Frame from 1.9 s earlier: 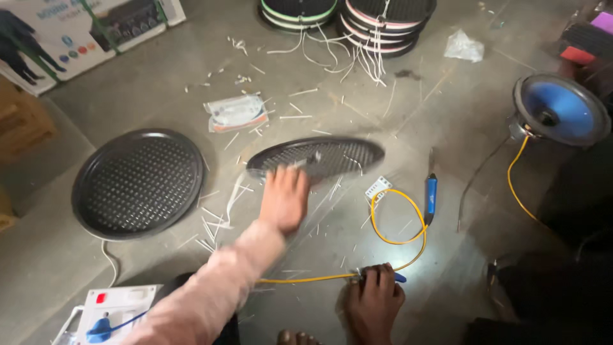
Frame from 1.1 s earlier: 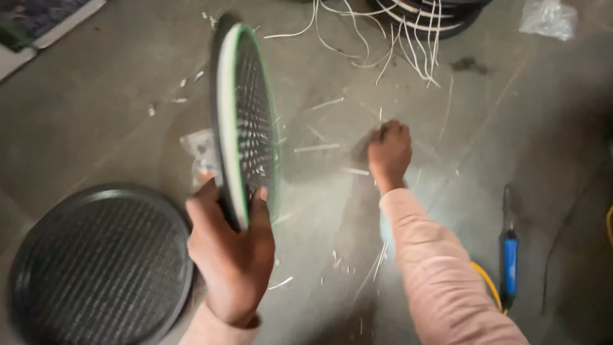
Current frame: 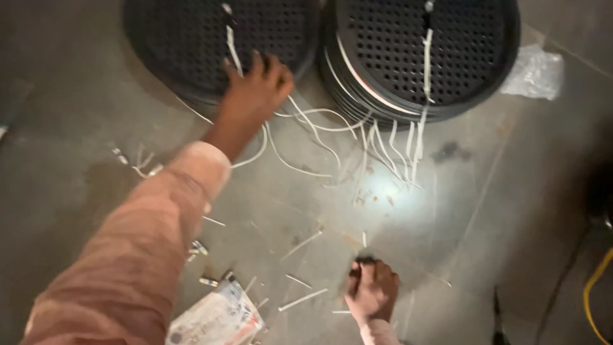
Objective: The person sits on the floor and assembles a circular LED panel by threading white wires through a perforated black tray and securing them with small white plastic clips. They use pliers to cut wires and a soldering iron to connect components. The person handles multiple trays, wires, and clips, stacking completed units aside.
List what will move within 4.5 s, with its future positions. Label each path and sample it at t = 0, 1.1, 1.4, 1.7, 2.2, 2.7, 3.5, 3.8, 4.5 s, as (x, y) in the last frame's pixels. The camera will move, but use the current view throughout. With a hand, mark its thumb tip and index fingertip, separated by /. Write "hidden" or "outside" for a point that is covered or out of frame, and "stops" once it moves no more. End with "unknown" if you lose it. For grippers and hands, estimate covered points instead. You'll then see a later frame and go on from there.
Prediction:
left hand: (275, 92)/(285, 70) outside outside outside outside outside outside outside outside
right hand: (355, 264)/(360, 265) outside outside outside outside outside outside outside outside

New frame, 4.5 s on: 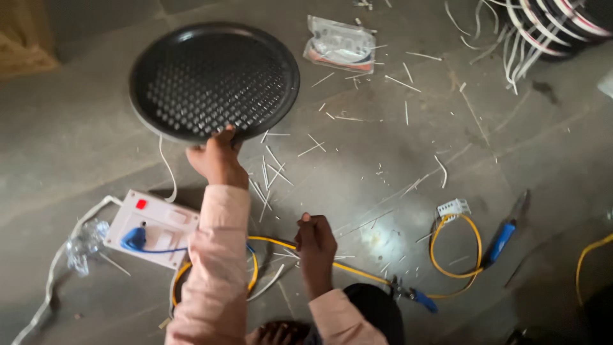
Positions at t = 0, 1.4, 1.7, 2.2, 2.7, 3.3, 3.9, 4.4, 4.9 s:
black perforated round tray with green LED ring: (215, 83) (335, 119) (352, 129) (363, 183) (353, 188) (345, 186) stops
left hand: (226, 130)/(209, 128) (290, 187)/(286, 128) (301, 203)/(318, 148) (302, 204)/(305, 181) (287, 261)/(286, 227) (321, 256)/(327, 236) (287, 286)/(317, 274) (280, 235)/(282, 223) (325, 236)/(323, 229)
right hand: (306, 216)/(301, 227) (350, 173)/(335, 171) (346, 168)/(330, 167) (401, 186)/(374, 160) (374, 180)/(346, 161) (366, 187)/(340, 167) (362, 185)/(338, 166) stops

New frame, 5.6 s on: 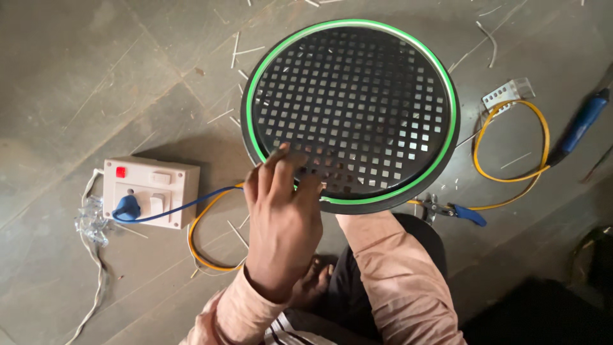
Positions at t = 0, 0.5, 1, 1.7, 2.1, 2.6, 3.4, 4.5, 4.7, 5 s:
black perforated round tray with green LED ring: (351, 115) (349, 112) (341, 114) (332, 105) (325, 108) (325, 94) (301, 56) (302, 81) stops
left hand: (311, 188)/(313, 177) (335, 200)/(334, 160) (316, 183)/(333, 147) (286, 182)/(309, 159) (272, 181)/(290, 143) (276, 169)/(286, 154) outside (301, 90)/(293, 90) (295, 91)/(288, 95) (298, 101)/(292, 111)
right hand: (340, 126)/(308, 117) (355, 139)/(321, 131) (346, 134)/(323, 122) (325, 130)/(305, 120) (323, 130)/(304, 119) (298, 156)/(283, 144) (279, 148)/(291, 156) (299, 148)/(301, 136) (332, 119)/(336, 125) (373, 96)/(373, 103)

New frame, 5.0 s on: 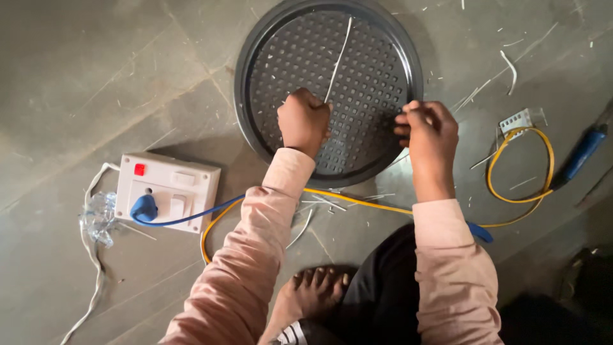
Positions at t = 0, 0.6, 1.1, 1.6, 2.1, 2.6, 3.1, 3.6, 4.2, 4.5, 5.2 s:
black perforated round tray with green LED ring: (329, 91) (330, 103) (356, 92) (372, 92) (354, 100) stops
loose thin white wire: (293, 241) (293, 241) (293, 241) (293, 241) (293, 241) (293, 241) (293, 241) (293, 241) (293, 241) (293, 241) (259, 311)
left hand: (327, 109)/(320, 118) (277, 146)/(245, 140) (424, 92)/(422, 81) (378, 63)/(376, 51) (223, 281)/(216, 278) (211, 319)/(199, 320) (221, 317)/(211, 316) (364, 264)/(366, 248) (177, 326)/(166, 330) outside outside/(224, 338)
right hand: (408, 111)/(405, 117) (428, 69)/(427, 70) (325, 179)/(317, 183) (250, 204)/(250, 215) (263, 291)/(276, 293) (362, 226)/(358, 222) (452, 282)/(450, 281) (462, 294)/(461, 296) (466, 291)/(468, 292) (490, 250)/(491, 249) (386, 284)/(391, 275)

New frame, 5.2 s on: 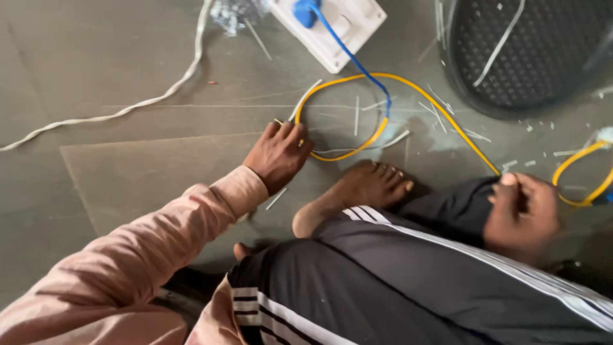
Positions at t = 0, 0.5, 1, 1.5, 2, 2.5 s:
loose thin white wire: (333, 150) (379, 191) (476, 127) (487, 101) (478, 108) (482, 114)
left hand: (297, 157)/(303, 144) (350, 202)/(352, 193) (424, 179)/(421, 169) (421, 156)/(419, 159) (415, 169)/(410, 168) (407, 163)/(395, 161)
right hand: (504, 184)/(505, 182) (398, 190)/(398, 175) (527, 92)/(585, 59) (542, 41)/(559, 39) (553, 35)/(611, 10) (574, 44)/outside

